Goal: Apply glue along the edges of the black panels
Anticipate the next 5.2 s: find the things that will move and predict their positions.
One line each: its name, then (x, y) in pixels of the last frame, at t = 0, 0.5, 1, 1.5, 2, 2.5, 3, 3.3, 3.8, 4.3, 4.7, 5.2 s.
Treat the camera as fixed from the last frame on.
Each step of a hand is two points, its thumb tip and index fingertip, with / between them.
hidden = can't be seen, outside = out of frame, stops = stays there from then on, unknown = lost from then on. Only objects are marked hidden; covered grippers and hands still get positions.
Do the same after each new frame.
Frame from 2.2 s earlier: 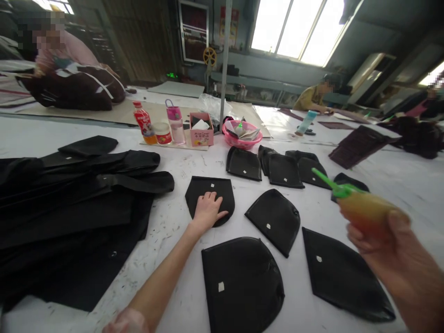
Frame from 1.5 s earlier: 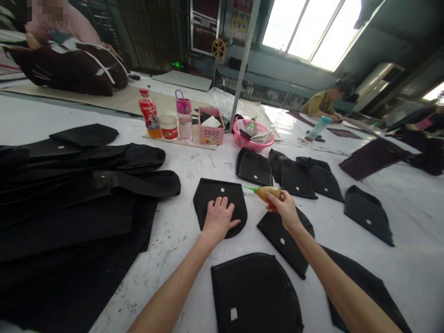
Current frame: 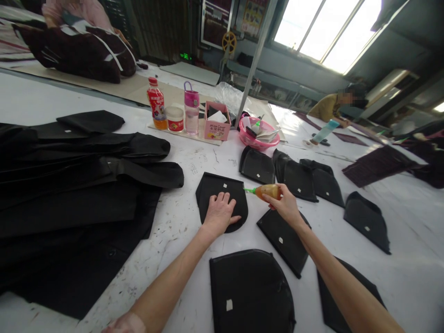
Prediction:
amber glue bottle with green nozzle: (268, 192) (271, 199) (271, 207) (272, 212) (274, 217) (276, 226) (276, 230) (276, 228) (276, 231) (276, 237) (275, 241) (277, 243)
left hand: (240, 216)/(233, 203) (239, 215)/(233, 204) (239, 215)/(233, 203) (245, 220)/(233, 203) (245, 227)/(234, 204) (245, 227)/(234, 203) (246, 226)/(234, 203) (247, 227)/(233, 204) (247, 227)/(234, 203) (241, 230)/(234, 203) stops
right hand: (261, 194)/(271, 188) (264, 202)/(273, 194) (266, 210)/(274, 201) (266, 216)/(275, 205) (268, 220)/(277, 209) (271, 232)/(279, 217) (272, 235)/(280, 220) (270, 231)/(279, 218) (271, 236)/(280, 221) (271, 242)/(280, 228) (271, 248)/(279, 232) (273, 249)/(280, 232)

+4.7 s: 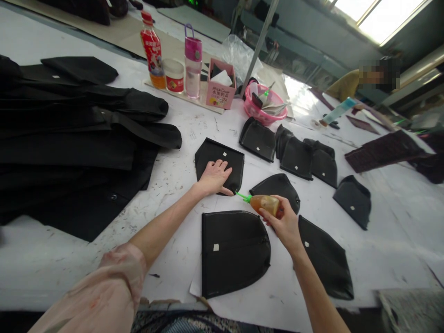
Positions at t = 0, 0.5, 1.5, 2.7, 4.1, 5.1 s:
amber glue bottle with green nozzle: (264, 204) (266, 205) (262, 208) (263, 207) (255, 209) (252, 211)
left hand: (233, 194)/(230, 171) (233, 194)/(230, 171) (228, 191)/(228, 171) (231, 189)/(225, 172) (222, 188)/(224, 172) (210, 184)/(212, 172)
right hand: (260, 208)/(269, 198) (261, 209)/(270, 198) (256, 211)/(268, 199) (258, 210)/(270, 198) (249, 212)/(261, 200) (246, 214)/(258, 202)

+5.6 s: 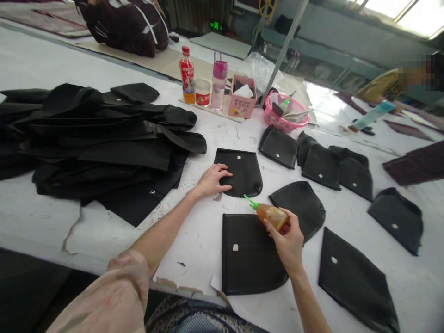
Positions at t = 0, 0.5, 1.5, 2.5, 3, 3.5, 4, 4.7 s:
amber glue bottle with green nozzle: (271, 216) (266, 214) (256, 210) stops
right hand: (265, 219)/(278, 209) (261, 217)/(274, 207) (251, 215)/(263, 203) (248, 212)/(261, 201) (249, 212)/(262, 201) stops

